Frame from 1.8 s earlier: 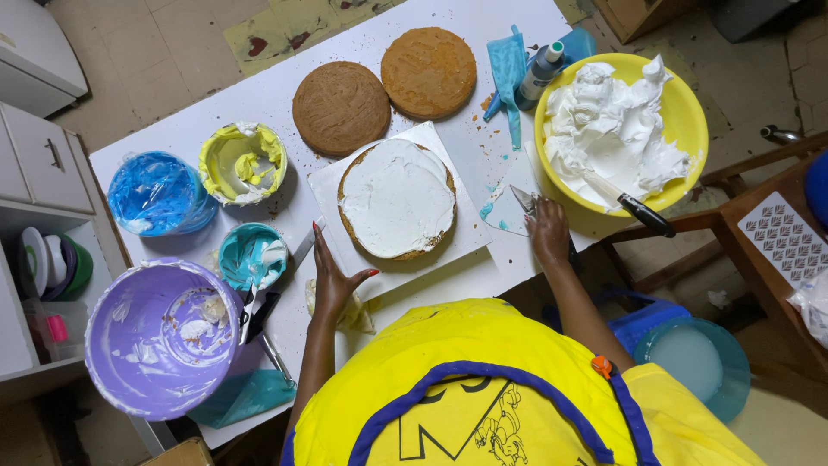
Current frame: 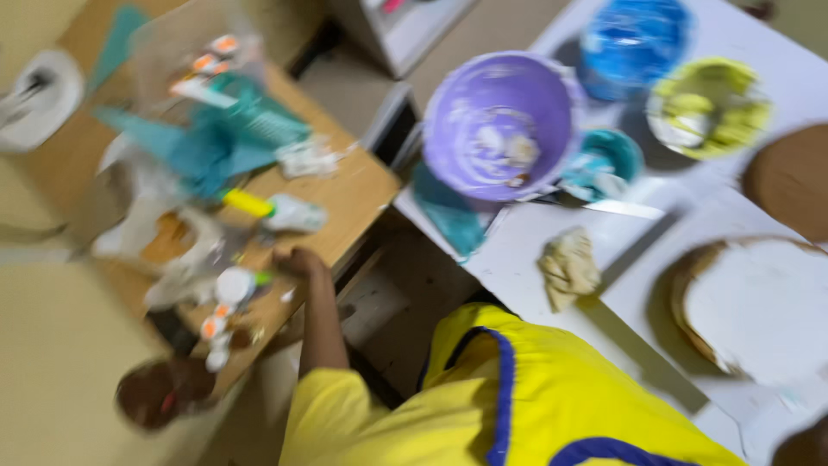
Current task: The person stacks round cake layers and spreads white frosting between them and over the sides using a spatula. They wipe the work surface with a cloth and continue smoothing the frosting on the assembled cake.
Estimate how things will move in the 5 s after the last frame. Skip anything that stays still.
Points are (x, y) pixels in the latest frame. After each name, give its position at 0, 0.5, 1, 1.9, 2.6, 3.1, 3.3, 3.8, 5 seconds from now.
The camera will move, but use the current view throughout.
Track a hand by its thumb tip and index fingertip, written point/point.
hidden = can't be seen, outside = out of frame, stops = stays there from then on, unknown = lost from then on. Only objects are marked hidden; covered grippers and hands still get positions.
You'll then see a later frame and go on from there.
golden-brown round cake layer: outside outside outside outside outside outside outside (812, 317) (803, 336)
white-frosted base cake layer: (753, 308) (753, 308) (764, 308) (704, 311) (704, 311) (704, 311) (704, 311) hidden hidden
left hand: (278, 274)/(279, 267) (604, 274)/(612, 210) (695, 306)/(757, 236) (700, 297)/(716, 241) outside outside outside (764, 302)/(755, 238) (569, 275)/(569, 267)

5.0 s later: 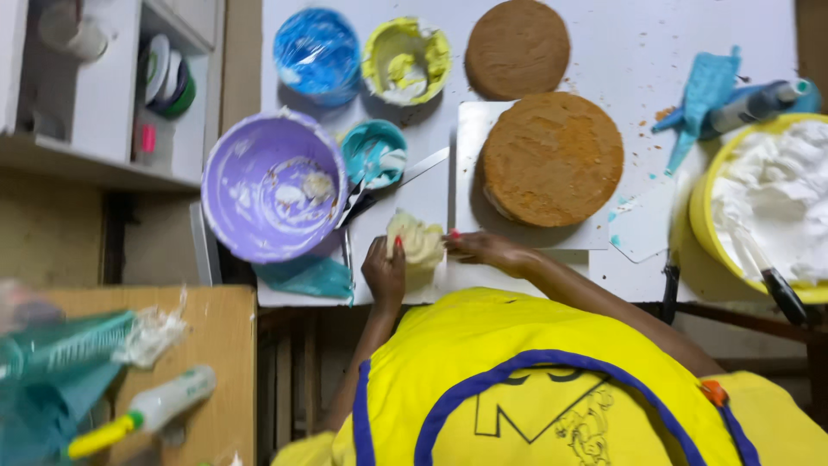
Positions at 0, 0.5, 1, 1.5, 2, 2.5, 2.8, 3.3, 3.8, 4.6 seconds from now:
white rubber spatula with black handle: (761, 263) (761, 263) (761, 263) (738, 256) (746, 214) (728, 201) (788, 231) (759, 250) (656, 199) (780, 246)
stained beige wiping cloth: (415, 243) (431, 261) (426, 234) (422, 240) (419, 236) (418, 237) (417, 237) (413, 240) (417, 238) (429, 241)
left hand: (403, 243)/(399, 238) (431, 276)/(422, 266) (420, 246)/(423, 230) (432, 249)/(430, 226) (430, 254)/(427, 232) (429, 261)/(429, 234) (428, 261)/(429, 232) (434, 260)/(432, 238) (438, 264)/(436, 234) (437, 243)/(434, 215)
right hand: (456, 233)/(447, 238) (445, 259)/(436, 259) (782, 303)/outside (751, 271)/(749, 293) (736, 271)/(719, 273) (725, 267)/(724, 243) (798, 270)/(818, 255) (756, 279)/(742, 267) (676, 258)/(684, 239) (674, 288)/(692, 277)

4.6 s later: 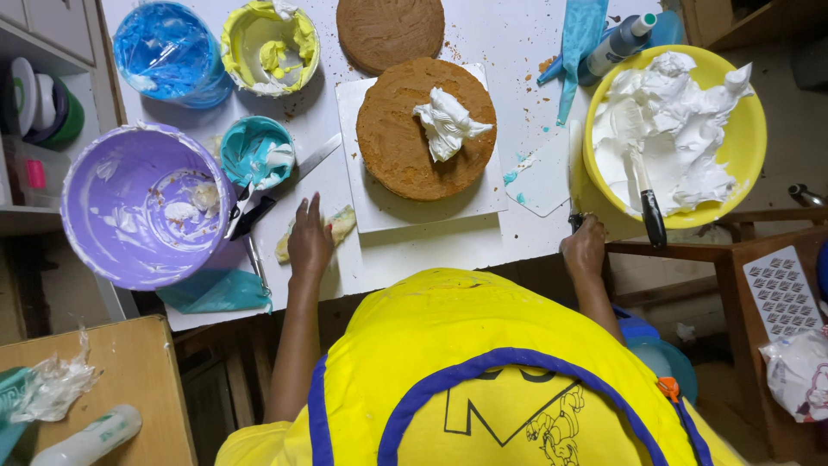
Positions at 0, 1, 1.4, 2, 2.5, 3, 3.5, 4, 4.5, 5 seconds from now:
metal icing spatula with black handle: (574, 188) (453, 151) (436, 163) (459, 128) (440, 151) (426, 156) (426, 159) (442, 170) (434, 177) (460, 167)
left hand: (331, 233)/(322, 205) (415, 195)/(338, 140) (400, 198)/(351, 150) (393, 210)/(360, 166) (399, 214)/(372, 177) (401, 217)/(370, 176) (401, 217)/(371, 179) (396, 218)/(352, 169) (360, 218)/(345, 196) (361, 216)/(347, 196)
right hand: (576, 234)/(589, 220) (499, 192)/(483, 183) (471, 210)/(463, 194) (486, 190)/(483, 177) (472, 202)/(466, 190) (460, 205)/(454, 195) (472, 197)/(457, 186) (489, 217)/(477, 208) (479, 221)/(471, 213) (494, 215)/(488, 209)

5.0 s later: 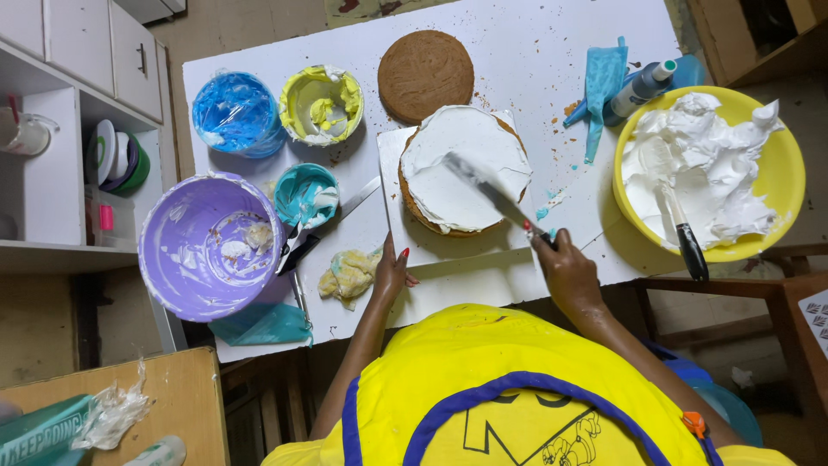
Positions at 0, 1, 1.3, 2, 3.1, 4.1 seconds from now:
dark brown round cake layer: (426, 76) (426, 76) (426, 76) (426, 76) (426, 76) (468, 5)
metal icing spatula with black handle: (502, 203) (493, 183) (462, 204) (517, 142) (540, 198) (610, 208)
left hand: (405, 251)/(392, 233) (408, 250)/(396, 235) (409, 250)/(398, 235) (408, 250)/(396, 237) (398, 89)/(395, 80) outside
right hand: (537, 248)/(530, 242) (527, 236)/(517, 225) (512, 239)/(497, 231) (553, 188)/(550, 182) (565, 257)/(552, 245) (578, 204)/(587, 180)

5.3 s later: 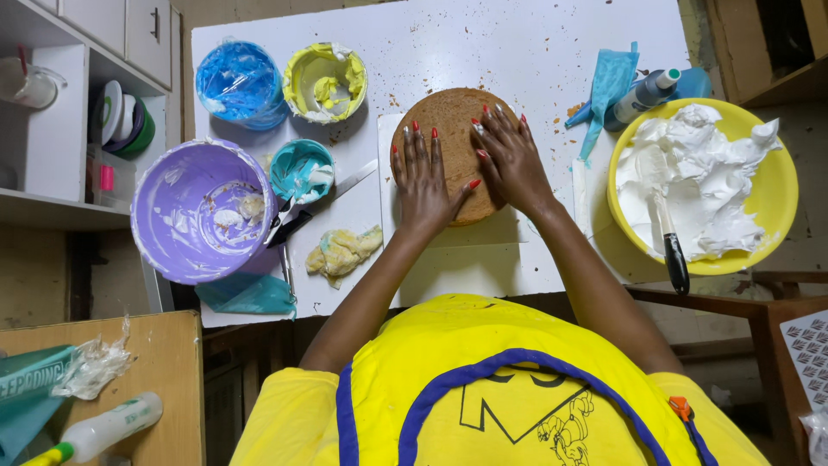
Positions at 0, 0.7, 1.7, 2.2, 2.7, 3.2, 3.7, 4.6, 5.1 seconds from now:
dark brown round cake layer: (459, 155) (453, 153) (452, 154) (457, 165) (473, 185) (480, 160) (460, 162) stops
square white cake board: (449, 180) (449, 180) (454, 185) (455, 192) (468, 204) (468, 181) (452, 188) stops
white rubber spatula with black handle: (665, 221) (665, 221) (665, 221) (665, 221) (665, 221) (665, 221) (665, 221) (654, 238) (618, 195)
left hand: (475, 180)/(438, 136) (474, 178)/(433, 131) (395, 235)/(404, 226) (393, 207)/(397, 196) (397, 184)/(401, 174) (384, 121)/(406, 129) (357, 275)/(351, 247) (388, 251)/(384, 234) (385, 246)/(384, 226)
right hand: (479, 146)/(478, 125) (464, 147)/(457, 111) (537, 231)/(495, 227) (546, 196)/(531, 194) (555, 153)/(527, 161) (503, 148)/(490, 159) (598, 235)/(604, 223) (657, 262)/(664, 242) (610, 249)/(628, 223)

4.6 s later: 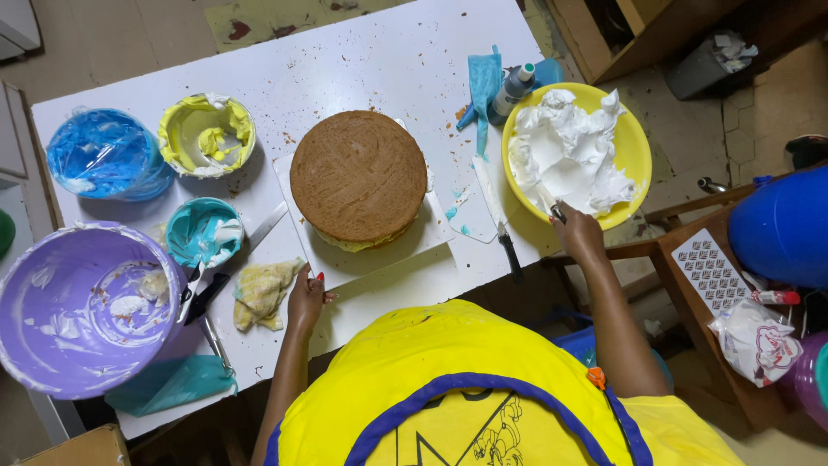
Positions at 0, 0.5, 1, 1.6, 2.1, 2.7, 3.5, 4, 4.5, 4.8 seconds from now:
metal icing spatula with black handle: (497, 215) (497, 215) (497, 215) (496, 214) (393, 181) (381, 188) (406, 193) (391, 200) (380, 208) (407, 156)
white rubber spatula with black handle: (550, 203) (503, 171) (566, 200) (550, 201) stops
left hand: (316, 281)/(307, 266) (311, 277)/(305, 258) (300, 274)/(307, 269) (308, 273)/(295, 262) (329, 275)/(339, 272) (356, 277)/(367, 282) (300, 280)/(301, 272) (336, 284)/(348, 287) (318, 271)/(314, 270) (348, 280)/(349, 275)
right hand: (559, 223)/(560, 205) (513, 221)/(520, 194) (570, 220)/(576, 200) (505, 263)/(503, 253) (432, 213)/(421, 202) (430, 238)/(421, 232) (450, 242)/(444, 230) (434, 245)/(427, 239) (431, 246)/(424, 241) (442, 199)/(437, 194)

